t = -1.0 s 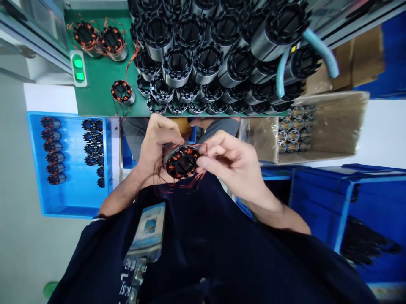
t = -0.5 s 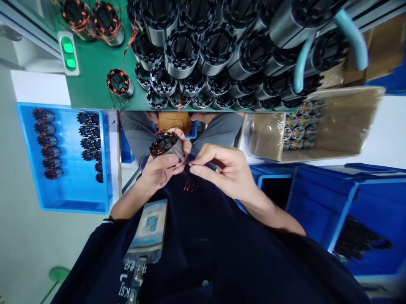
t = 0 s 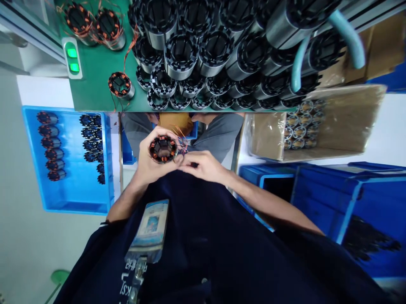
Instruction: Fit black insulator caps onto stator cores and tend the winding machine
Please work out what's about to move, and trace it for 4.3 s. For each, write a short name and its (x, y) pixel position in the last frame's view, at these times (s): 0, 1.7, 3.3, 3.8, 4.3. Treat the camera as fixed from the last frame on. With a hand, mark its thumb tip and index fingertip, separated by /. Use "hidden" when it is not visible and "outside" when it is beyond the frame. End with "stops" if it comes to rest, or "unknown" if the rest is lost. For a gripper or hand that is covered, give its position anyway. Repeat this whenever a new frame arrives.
copper-wound stator with black cap: (164, 149) (174, 176) (181, 169) (191, 169) (177, 176)
left hand: (187, 165)/(174, 142) (207, 196)/(189, 157) (195, 185)/(198, 152) (194, 176)/(209, 182) (187, 180)/(189, 167)
right hand: (175, 169)/(186, 168) (195, 182)/(193, 181) (193, 174)/(209, 179) (216, 188)/(216, 182) (209, 196)/(213, 175)

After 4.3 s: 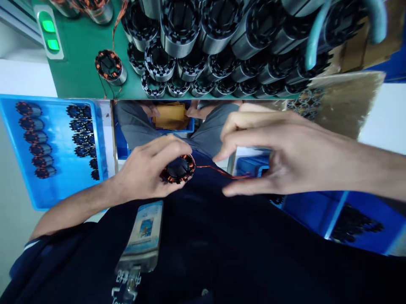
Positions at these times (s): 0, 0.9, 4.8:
copper-wound stator with black cap: (178, 167) (57, 86) (88, 46)
copper-wound stator with black cap: (67, 5) (67, 5) (171, 118)
left hand: (189, 172)/(191, 157) (99, 97)/(71, 81) (167, 128)/(181, 116)
right hand: (215, 188)/(218, 164) (204, 148)/(215, 152) (196, 183)/(209, 163)

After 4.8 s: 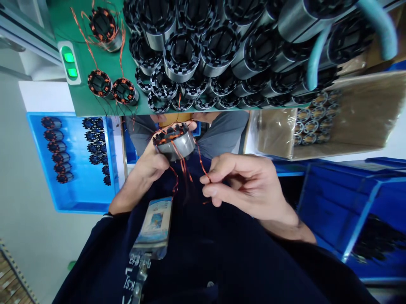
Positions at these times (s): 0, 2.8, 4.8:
copper-wound stator with black cap: (174, 142) (210, 174) (211, 179)
left hand: (170, 154)/(185, 134) (224, 173)/(220, 156) (215, 192)/(229, 164)

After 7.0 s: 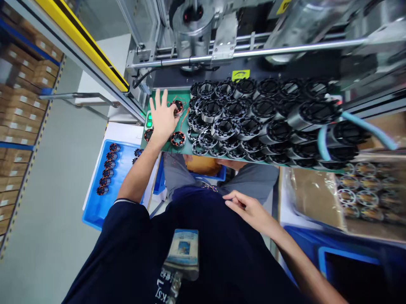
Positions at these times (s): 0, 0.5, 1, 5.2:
copper-wound stator with black cap: (177, 108) (218, 159) (229, 202) (223, 187)
left hand: (184, 110)/(177, 111) (206, 182)/(195, 166) (235, 225)/(221, 183) (231, 203)/(230, 178)
right hand: (225, 200)/(224, 201) (242, 171)/(208, 168) (230, 183)/(203, 181) (244, 220)/(258, 212)

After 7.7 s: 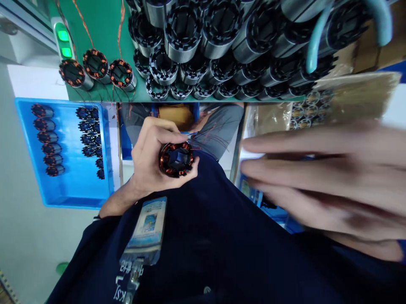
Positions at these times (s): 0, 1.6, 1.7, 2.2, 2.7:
copper-wound stator with black cap: (176, 158) (190, 153) (187, 156) (196, 154) (193, 166)
left hand: (204, 160)/(188, 143) (184, 188)/(173, 163) (186, 185)/(179, 161) (199, 167)/(214, 164) (203, 174)/(209, 167)
right hand: (234, 176)/(217, 159) (203, 161)/(208, 166) (201, 164)/(207, 168) (229, 177)/(223, 163) unknown

